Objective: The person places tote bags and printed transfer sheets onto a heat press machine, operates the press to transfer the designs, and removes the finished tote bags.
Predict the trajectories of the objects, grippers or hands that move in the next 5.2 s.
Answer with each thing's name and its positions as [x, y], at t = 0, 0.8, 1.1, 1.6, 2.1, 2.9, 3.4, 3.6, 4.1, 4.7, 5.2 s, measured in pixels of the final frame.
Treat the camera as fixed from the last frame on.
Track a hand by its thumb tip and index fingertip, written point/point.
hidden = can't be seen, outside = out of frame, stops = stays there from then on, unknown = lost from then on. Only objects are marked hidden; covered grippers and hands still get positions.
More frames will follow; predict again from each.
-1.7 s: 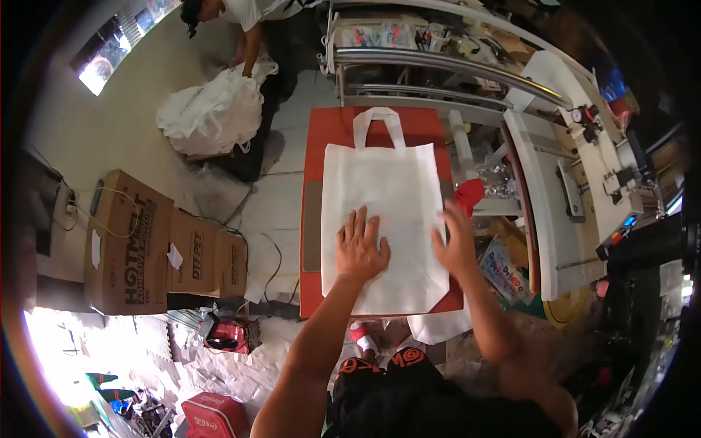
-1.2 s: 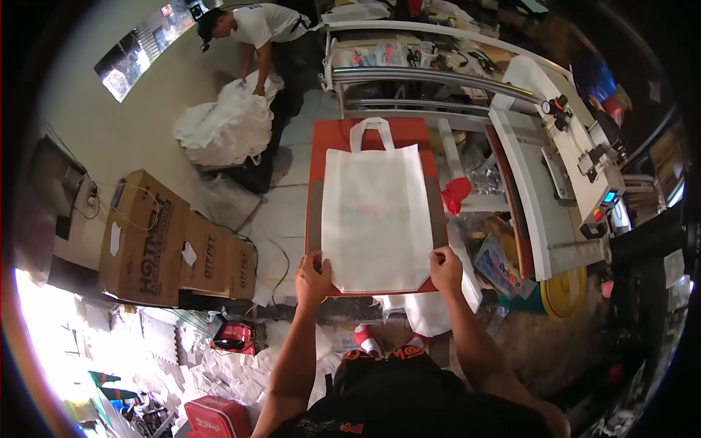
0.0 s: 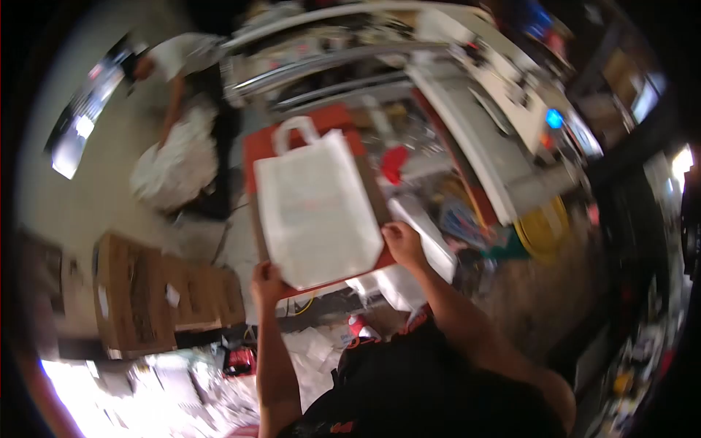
DepED logo transfer sheet: hidden hidden hidden [353, 223] [303, 202] [305, 201] [305, 204] [305, 204] [305, 204] [305, 204] hidden
sliding heat press head with control panel: [498, 120] [498, 120] [498, 120] [498, 120] [498, 120] [498, 120] [498, 120] [498, 120] [502, 113] [399, 148] [310, 183]
left hand: [273, 263]/[268, 260] [348, 350]/[342, 351] [427, 302]/[422, 286] [300, 269]/[287, 255] [268, 272]/[260, 260] [290, 240]/[280, 224] [266, 256]/[251, 241] [248, 314]/[237, 306] [304, 368]/[305, 370] [364, 356]/[360, 355] [400, 395]/[400, 396]
right hand: [385, 227]/[387, 223] [508, 234]/[509, 238] [508, 254]/[509, 249] [405, 203]/[403, 205] [340, 197]/[347, 185] [335, 224]/[342, 197] [408, 196]/[414, 181] [525, 175]/[533, 170] [523, 156]/[535, 159] [436, 205]/[439, 195] [342, 241]/[340, 231]

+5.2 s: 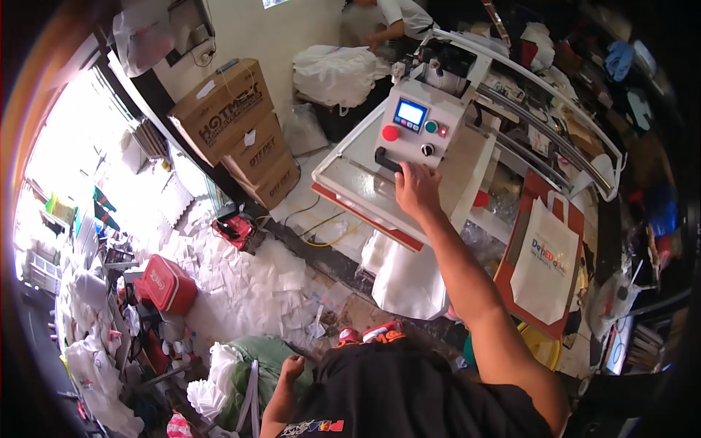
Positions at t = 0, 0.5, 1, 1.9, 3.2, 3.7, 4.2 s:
white tote bag: [411, 276] [411, 276] [411, 276] [411, 276] [421, 328] [428, 332] [587, 219]
DepED logo transfer sheet: [549, 255] [549, 255] [545, 256] [427, 348] hidden hidden hidden
sliding heat press head with control panel: [411, 148] [394, 151] stops
left hand: [302, 353]/[301, 355] [304, 351]/[305, 354] [389, 364]/[384, 362] [376, 366]/[370, 370] [372, 325]/[375, 329] [396, 323]/[400, 317] [592, 216]/[593, 210]
right hand: [397, 175]/[401, 169] [519, 281]/[520, 278] [573, 262]/[573, 260] [448, 336]/[447, 333] [455, 356]/[450, 349] [465, 350]/[463, 337] [646, 299]/[639, 280]

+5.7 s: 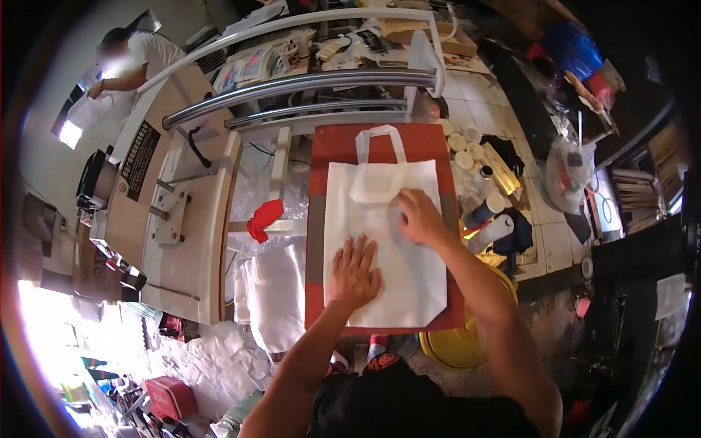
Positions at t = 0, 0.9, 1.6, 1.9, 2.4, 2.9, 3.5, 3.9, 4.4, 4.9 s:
left hand: [375, 268]/[371, 240] [374, 269]/[371, 240] [373, 269]/[369, 240] [374, 269]/[371, 241] [320, 293]/[314, 287] [323, 288]/[319, 283] [277, 340]/[277, 339] [283, 405]/[279, 406] [281, 388]/[278, 388] [346, 383]/[345, 363]
right hand: [404, 210]/[399, 196] [387, 129]/[393, 124] [372, 150]/[390, 130] [430, 245]/[443, 222] [441, 285]/[449, 281] [439, 284]/[447, 281] [437, 335]/[441, 335] [388, 308]/[392, 302] [392, 310]/[398, 301] [366, 369]/[368, 366]

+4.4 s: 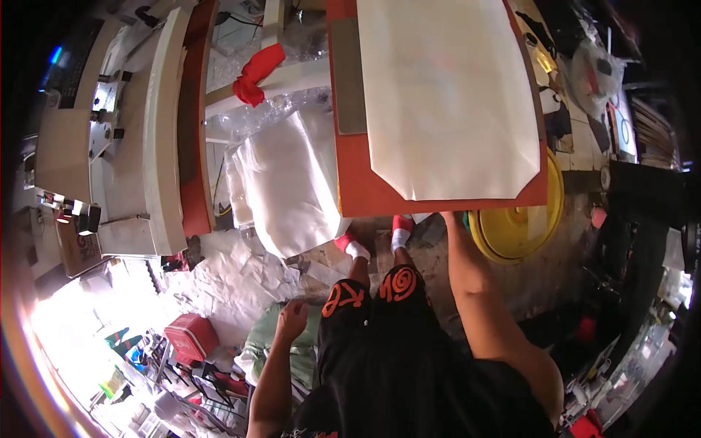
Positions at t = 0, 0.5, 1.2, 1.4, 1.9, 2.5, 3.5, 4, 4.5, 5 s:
DepED logo transfer sheet: hidden [427, 287] [442, 61] [446, 64] [457, 63] [458, 62] [459, 65] [459, 65] [459, 65] hidden
sliding heat press head with control panel: [99, 131] [99, 131] [99, 131] [99, 131] [99, 131] [99, 131] [100, 125] [121, 111] [239, 48] [438, 28]
left hand: [306, 305]/[302, 306] [406, 292]/[401, 262] [361, 177]/[354, 159] [395, 131]/[385, 106] [422, 103]/[397, 62] [419, 104]/[392, 65] [105, 213]/[89, 201] [125, 217]/[108, 196] [282, 202]/[253, 194] [440, 273]/[469, 222]
right hand: [434, 184]/[441, 173] [433, 268]/[436, 263] [509, 38]/[513, 33] [508, 41]/[513, 33] [502, 111]/[515, 81] [500, 115]/[514, 86] [501, 114]/[514, 84] [500, 116]/[511, 85] [521, 108]/[538, 82] [527, 200]/[540, 167]

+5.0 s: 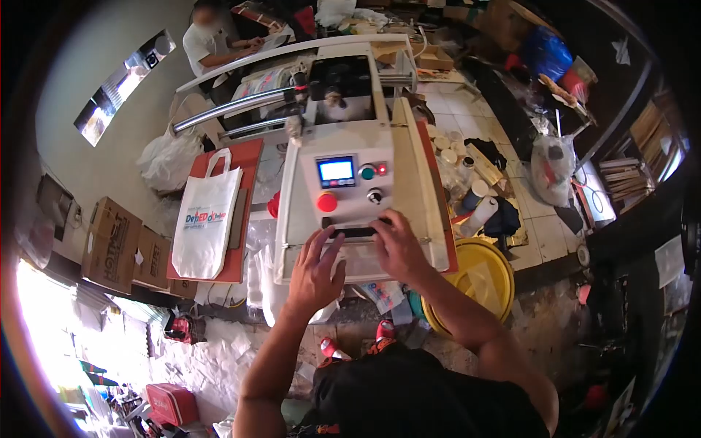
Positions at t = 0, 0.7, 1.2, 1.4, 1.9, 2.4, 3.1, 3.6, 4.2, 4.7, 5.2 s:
white tote bag: [276, 298] [276, 298] [276, 298] [276, 298] [276, 298] [276, 298] [304, 288] [311, 290] [272, 307] [252, 346] [185, 260]
DepED logo transfer sheet: [206, 218] [206, 218] [206, 218] [206, 217] [180, 234] [255, 356] hidden hidden hidden hidden hidden
sliding heat press head with control panel: [356, 181] [394, 169] stops
left hand: [339, 262]/[338, 234] [237, 378]/[235, 373] [223, 392]/[222, 389] [228, 405]/[230, 405] [207, 393]/[212, 396] [183, 352]/[187, 353] [212, 361]/[213, 360] [231, 386]/[234, 388] [224, 331]/[240, 339] [215, 325]/[221, 316] [111, 255]/[117, 247]
right hand: [378, 237]/[374, 221] [403, 235]/[400, 222] [221, 227]/[222, 225] [224, 203]/[227, 199] [188, 245]/[188, 244] [271, 340]/[272, 337] [319, 295]/[330, 288] [324, 295]/[333, 292] [287, 316]/[284, 306] [269, 353]/[269, 342] [187, 236]/[193, 235]

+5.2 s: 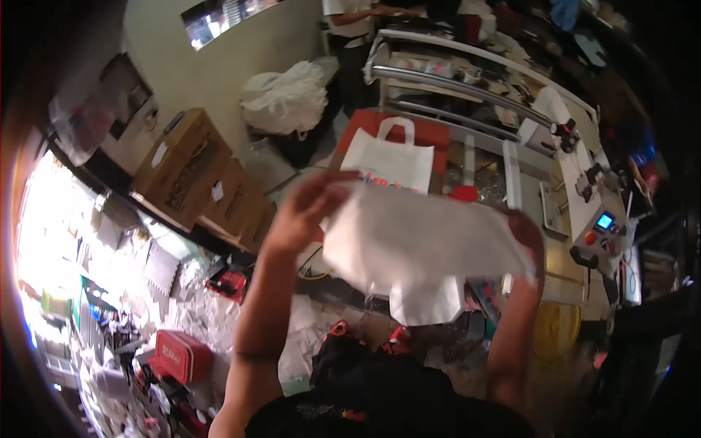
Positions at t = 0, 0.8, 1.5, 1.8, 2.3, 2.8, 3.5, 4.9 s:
white tote bag: [422, 235] [379, 192] [376, 186] [373, 184] [373, 181] [377, 186] stops
left hand: [334, 192]/[346, 184] [339, 195]/[339, 187] [370, 199]/[367, 178] stops
right hand: [517, 223]/[499, 219] [417, 211]/[419, 207] [391, 163]/[395, 149] [401, 131]/[406, 123] [376, 140]/[393, 123] [378, 135]/[397, 119] stops

